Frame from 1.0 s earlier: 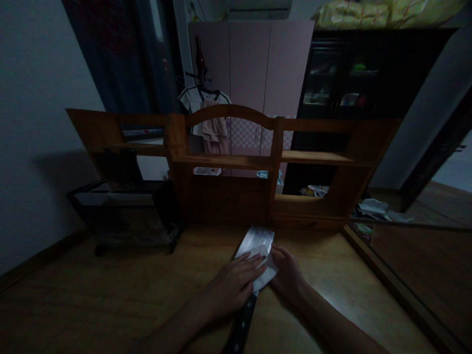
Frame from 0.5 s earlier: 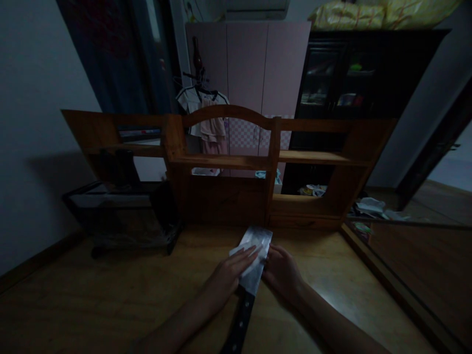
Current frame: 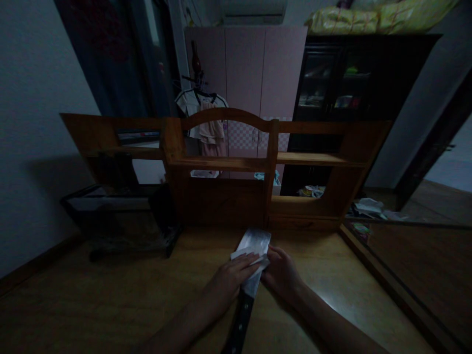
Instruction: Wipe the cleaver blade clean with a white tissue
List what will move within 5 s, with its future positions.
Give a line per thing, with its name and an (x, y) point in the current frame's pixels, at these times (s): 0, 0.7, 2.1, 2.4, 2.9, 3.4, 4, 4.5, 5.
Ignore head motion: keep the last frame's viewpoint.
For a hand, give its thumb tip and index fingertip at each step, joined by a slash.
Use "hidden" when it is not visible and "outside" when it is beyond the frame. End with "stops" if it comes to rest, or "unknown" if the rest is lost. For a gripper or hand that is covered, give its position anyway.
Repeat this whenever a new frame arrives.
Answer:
white tissue: (254, 262) (259, 274) (254, 278) (236, 245) (243, 260) (257, 277) (255, 282) (238, 270) (259, 270)
left hand: (239, 278)/(266, 263) (248, 291)/(274, 277) (253, 280)/(262, 281) (238, 253)/(246, 250) (246, 264)/(255, 263) (252, 280)/(265, 282) (245, 272)/(259, 280) (233, 256)/(238, 266) (252, 277)/(265, 271)

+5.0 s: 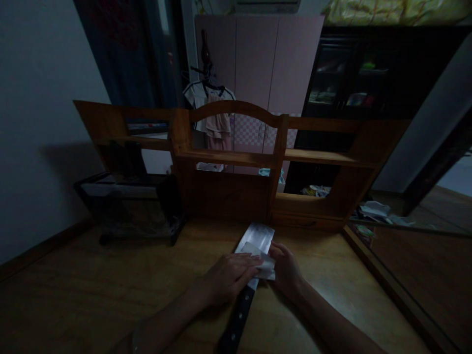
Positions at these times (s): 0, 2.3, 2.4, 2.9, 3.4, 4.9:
steel cleaver with black handle: hidden (244, 282) (247, 275) (247, 268) (248, 269) (250, 266)
white tissue: (261, 264) (244, 232) (246, 234) (265, 265) (244, 255) (259, 271)
left hand: (253, 270)/(267, 265) (241, 248)/(248, 232) (243, 249)/(251, 235) (257, 275)/(272, 269) (243, 253)/(241, 261) (252, 278)/(263, 276)

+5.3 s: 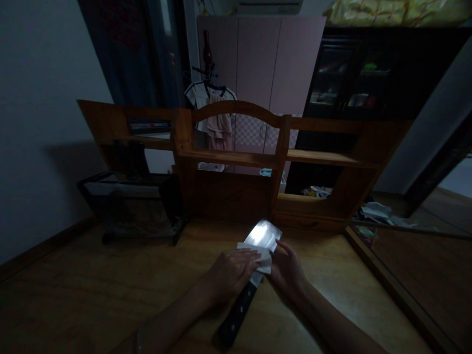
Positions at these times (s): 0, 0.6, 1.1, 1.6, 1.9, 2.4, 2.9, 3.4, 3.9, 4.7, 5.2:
white tissue: (259, 258) (245, 232) (266, 259) (252, 236) (252, 233) (259, 247) (250, 231) (257, 246) (248, 231) (246, 234) (267, 263)
left hand: (254, 266)/(265, 259) (245, 250)/(251, 234) (258, 275)/(272, 262) (249, 253)/(257, 239) (246, 252)/(257, 236) (254, 261)/(266, 253) (243, 251)/(254, 235) (253, 260)/(264, 251) (244, 248)/(252, 234) (245, 249)/(251, 237) (262, 285)/(273, 269)

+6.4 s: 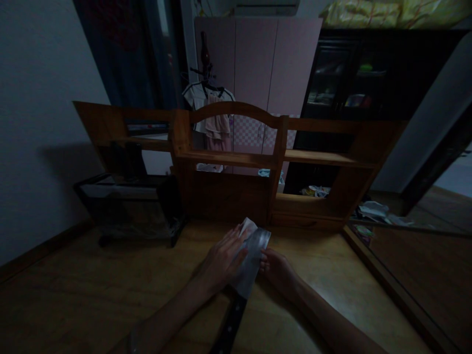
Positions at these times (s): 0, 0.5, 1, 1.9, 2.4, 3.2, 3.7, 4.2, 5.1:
steel cleaver with black handle: (245, 276) (240, 283) (240, 285) (239, 286) (239, 286) (240, 288) (247, 276) (245, 271) (246, 270)
white tissue: (247, 230) (245, 236) (263, 246) (262, 241) (246, 230) (255, 235) (247, 230) (269, 259) (246, 233)
left hand: (247, 252)/(252, 232) (243, 250)/(249, 238) (258, 265)/(270, 250) (258, 259)/(269, 245) (247, 247)/(250, 231) (254, 255)/(261, 237) (247, 249)/(252, 233) (263, 281)/(276, 265) (242, 245)/(249, 235)
right hand: (259, 250)/(256, 252) (254, 263)/(249, 254) (253, 265)/(254, 262) (250, 267)/(249, 257) (252, 268)/(247, 261) (252, 270)/(248, 264) (260, 258)/(256, 252) (270, 245)/(265, 248) (272, 240)/(263, 244)

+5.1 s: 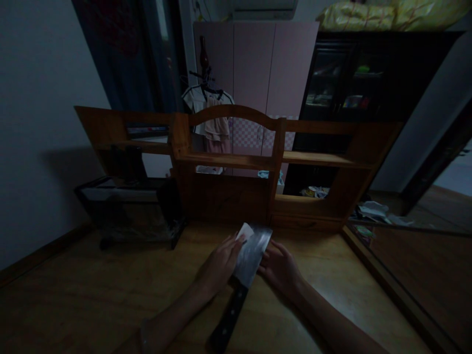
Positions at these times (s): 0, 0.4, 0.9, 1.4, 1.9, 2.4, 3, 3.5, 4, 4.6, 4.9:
white tissue: (245, 234) (254, 255) (248, 259) (257, 275) (245, 261) (260, 262) (251, 249) (246, 237) (251, 239) (246, 234) (245, 230)
left hand: (241, 246)/(249, 236) (249, 256)/(258, 256) (240, 257)/(249, 263) (251, 268)/(257, 281) (237, 248)/(241, 266) (251, 273)/(263, 267) (249, 260)/(259, 251) (242, 250)/(252, 241) (249, 257)/(257, 245) (255, 262)/(246, 227) (251, 267)/(245, 225)
right hand: (271, 242)/(262, 245) (274, 240)/(265, 245) (274, 241)/(267, 245) (272, 242)/(264, 246) (273, 242)/(266, 244) (273, 243)/(267, 245) (272, 242)/(264, 242) (271, 243)/(266, 243) (270, 244)/(266, 245) (268, 252)/(259, 242) (259, 264)/(252, 235)

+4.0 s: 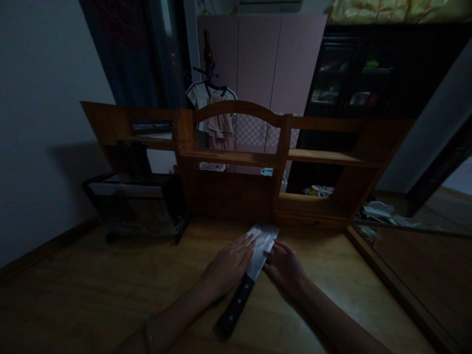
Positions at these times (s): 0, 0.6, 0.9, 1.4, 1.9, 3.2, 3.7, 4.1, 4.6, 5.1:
steel cleaver with black handle: (253, 265) (249, 264) (246, 261) (237, 259) (242, 264) (244, 267) (245, 271) (250, 281) (254, 285) (254, 283)
white tissue: (254, 237) (250, 231) (249, 227) (238, 227) (250, 228) (257, 238) (255, 244) (251, 252) (251, 247) (264, 240)
left hand: (253, 254)/(261, 243) (259, 259)/(250, 224) (255, 264)/(249, 223) (243, 246)/(237, 217) (251, 254)/(250, 223) (245, 257)/(241, 233) (245, 248)/(251, 247) (256, 264)/(259, 254) (260, 291)/(268, 264) (257, 291)/(265, 252)
right hand: (273, 242)/(269, 243) (271, 250)/(263, 240) (263, 261)/(255, 233) (255, 270)/(253, 241) (255, 258)/(257, 240) (273, 244)/(272, 250) (269, 248)/(274, 237) (255, 269)/(246, 250) (257, 265)/(249, 246) (272, 253)/(264, 238)

